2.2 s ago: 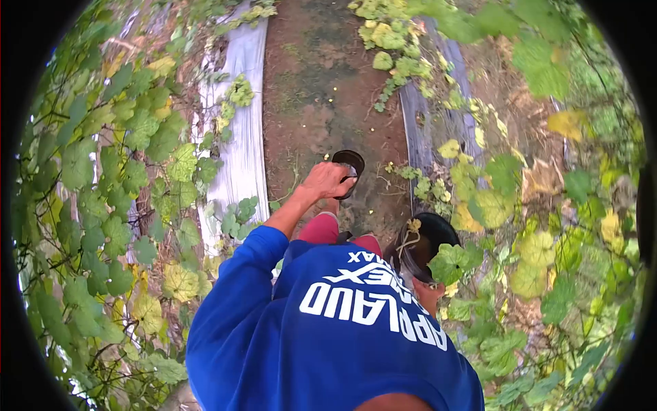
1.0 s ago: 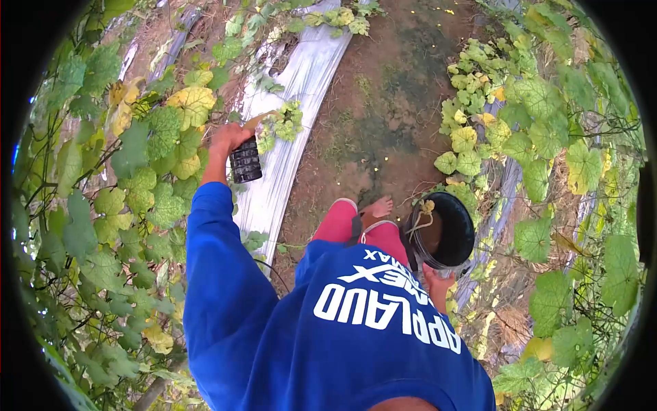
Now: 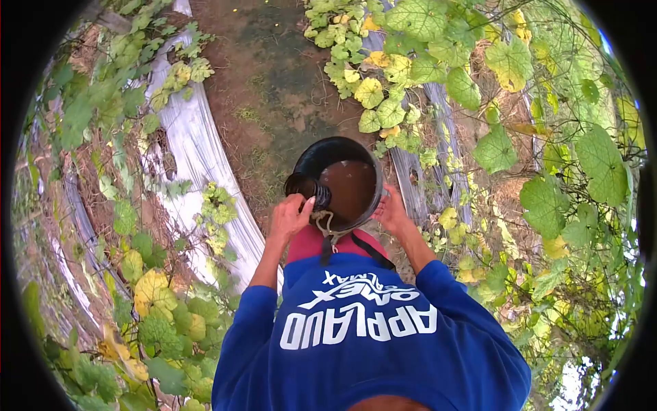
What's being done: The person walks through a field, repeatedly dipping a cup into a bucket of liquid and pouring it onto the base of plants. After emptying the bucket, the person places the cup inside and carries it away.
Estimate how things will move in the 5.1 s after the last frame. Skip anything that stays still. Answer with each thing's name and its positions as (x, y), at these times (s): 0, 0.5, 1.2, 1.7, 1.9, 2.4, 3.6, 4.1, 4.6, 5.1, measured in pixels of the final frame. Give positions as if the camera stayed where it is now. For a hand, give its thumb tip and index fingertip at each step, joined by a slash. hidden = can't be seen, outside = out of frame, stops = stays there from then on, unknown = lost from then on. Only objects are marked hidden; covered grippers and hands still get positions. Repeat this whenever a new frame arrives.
black cup: (308, 192) (318, 198) (334, 197) (355, 175) (373, 173) (428, 148) (324, 65) (155, 54) (120, 46) (134, 28)
black bucket with rope on handle: (337, 185) (301, 194) (320, 187) (370, 187) (385, 187) (413, 200) (405, 164) (359, 78) (321, 21) (318, 2)
left hand: (311, 199)/(301, 204) (318, 187)/(316, 193) (336, 189)/(327, 191) (359, 192)/(352, 190) (375, 192)/(370, 188) (429, 162)/(418, 157) (330, 80)/(319, 81) (161, 41)/(156, 49) (124, 27)/(114, 45) (132, 22)/(125, 37)
right hand: (386, 183)/(369, 195) (350, 191)/(340, 201) (364, 195)/(355, 202) (404, 193)/(388, 198) (409, 198)/(395, 200) (434, 223)/(418, 219) (430, 190)/(423, 200) (403, 96)/(380, 108) (360, 23)/(344, 35) (351, 5)/(333, 18)

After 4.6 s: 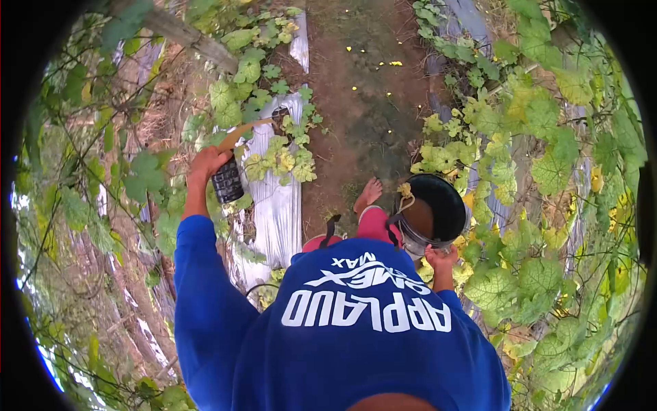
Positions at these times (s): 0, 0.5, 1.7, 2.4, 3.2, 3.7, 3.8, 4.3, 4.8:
black cup: (226, 178) (242, 151) (349, 18) (429, 40) (468, 56) (430, 49) (421, 45) (392, 43) (375, 26)
black bucket with rope on handle: (429, 214) (437, 188) (419, 170) (387, 191) (403, 186) (440, 132) (440, 119) (410, 26) outside
left hand: (230, 154)/(216, 160) (240, 143)/(230, 156) (345, 25)/(337, 21) (430, 45)/(425, 38) (482, 75)/(479, 63) (430, 41)/(415, 38) (420, 35)/(404, 37) (392, 35)/(387, 43) (354, 26)/(356, 32)
right hand: (456, 243)/(439, 241) (460, 220)/(440, 218) (420, 211)/(397, 201) (362, 210)/(361, 194) (389, 212)/(380, 194) (445, 162)/(430, 151) (449, 146)/(434, 138) (432, 37)/(419, 42) outside

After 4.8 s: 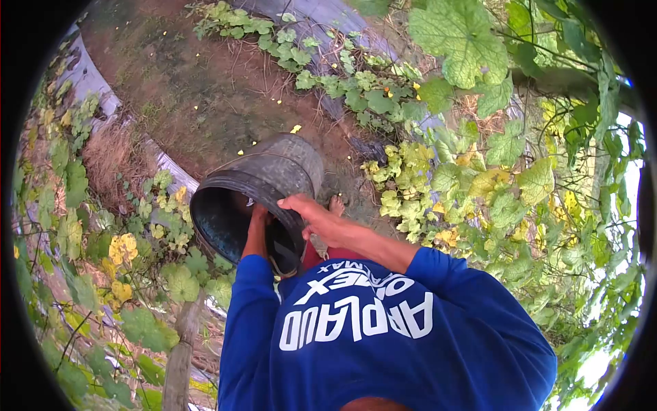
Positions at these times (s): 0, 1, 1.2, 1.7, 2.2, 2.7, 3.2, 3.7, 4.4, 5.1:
black cup: (307, 195) (240, 178) (210, 149) (158, 174) (145, 214) (147, 205) (83, 153) (58, 124) (63, 109) (72, 65)
black bucket with rope on handle: (257, 203) (219, 188) (217, 163) (255, 93) (289, 54) (266, 24) (213, 14) (201, 2) (196, 4) (180, 55)
left hand: (271, 191)/(275, 190) (253, 179)/(249, 178) (223, 160)/(220, 162) (168, 171)/(171, 184) (134, 207)/(139, 213) (137, 202)/(147, 210) (80, 148)/(85, 156) (54, 114)/(56, 127) (57, 107)/(59, 117) (72, 62)/(70, 72)
right hand: (284, 200)/(282, 210) (243, 170)/(240, 182) (249, 128)/(249, 147) (291, 61)/(290, 82) (332, 29)/(326, 49) (307, 2)/(298, 26) outside/(233, 20) outside/(218, 6) outside/(205, 12) (171, 80)/(163, 90)

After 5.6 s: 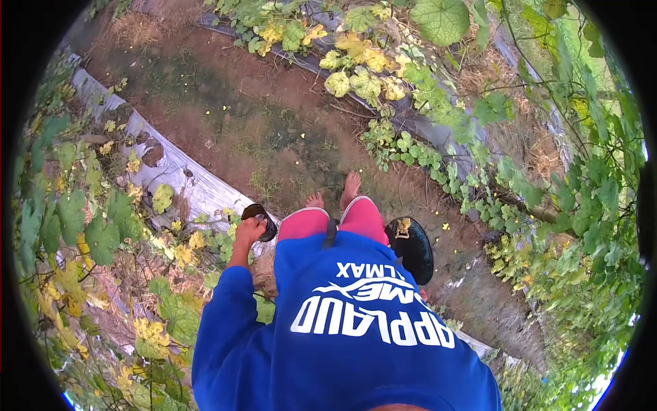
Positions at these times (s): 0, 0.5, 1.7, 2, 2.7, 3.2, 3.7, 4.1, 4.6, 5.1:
black cup: (260, 221) (305, 174) (358, 127) (349, 136) (253, 157) hidden hidden hidden (191, 87) (118, 85)
black bucket with rope on handle: (409, 251) (421, 237) (407, 147) (385, 136) (275, 133) (189, 132) (159, 123) (160, 99) (154, 52) (166, 57)
left hand: (266, 221)/(259, 226) (315, 177)/(302, 176) (352, 129)/(342, 139) (343, 130)/(334, 144) (256, 149)/(246, 159) (238, 162)/(246, 165) (217, 136)/(227, 136) (220, 120)/(230, 124) (200, 76)/(198, 78) (119, 85)/(119, 93)
right hand: (426, 286)/(408, 281) (433, 277)/(416, 270) (433, 163)/(421, 169) (404, 143)/(392, 151) (290, 139)/(285, 151) (196, 123)/(206, 136) (163, 107)/(177, 115) (165, 79)/(180, 86) (160, 37)/(168, 40) (181, 30)/(183, 40)

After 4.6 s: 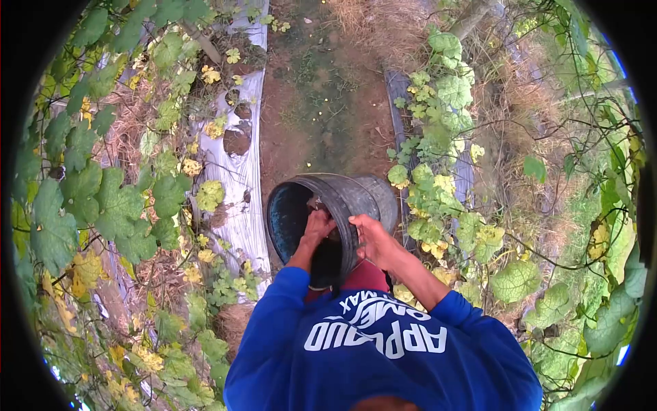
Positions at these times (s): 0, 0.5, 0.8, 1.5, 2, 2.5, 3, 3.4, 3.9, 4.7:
black cup: (320, 211) (262, 130) (203, 99) (186, 106) (199, 64) (337, 19) (380, 26) (396, 11) outside outside
black bucket with rope on handle: (328, 225) (333, 163) (354, 160) (378, 189) (371, 190) (387, 168) (400, 145) (389, 141) (390, 94) (372, 5)
left hand: (336, 215)/(332, 206) (264, 137)/(256, 142) (204, 103)/(199, 109) (188, 90)/(187, 95) (200, 62)/(196, 68) (334, 22)/(328, 19) (400, 30)/(395, 29) (392, 15)/(384, 14) outside outside
right hand: (352, 220)/(353, 227) (374, 162)/(363, 174) (397, 176)/(380, 184) (402, 225)/(380, 224) (382, 225)/(356, 220) (388, 201)/(376, 193) (399, 174)/(384, 166) (394, 169)/(379, 165) (406, 109)/(393, 111) (393, 7)/(380, 15)

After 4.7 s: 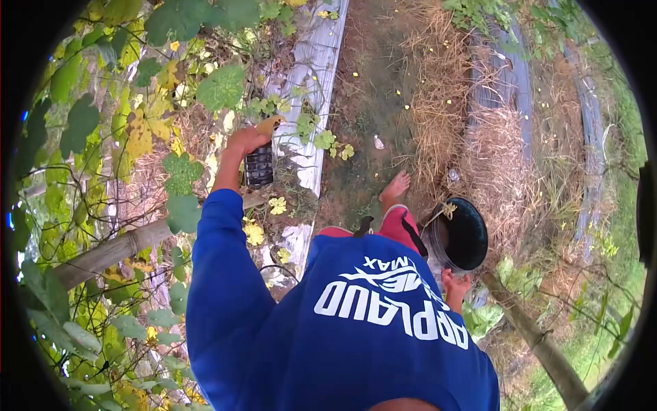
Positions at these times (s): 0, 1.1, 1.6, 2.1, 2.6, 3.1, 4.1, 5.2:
black cup: (259, 162) (387, 17) (448, 34) (454, 12) outside outside outside outside
black bucket with rope on handle: (455, 236) (458, 75) outside outside outside outside outside (482, 6)
left hand: (269, 140)/(255, 139) (392, 21)/(381, 24) (450, 26)/(446, 33) outside (471, 7)/(471, 4) outside outside outside
right hand: (469, 274)/(451, 269) (498, 90)/(484, 94) outside outside outside outside outside (497, 11)/(483, 11)

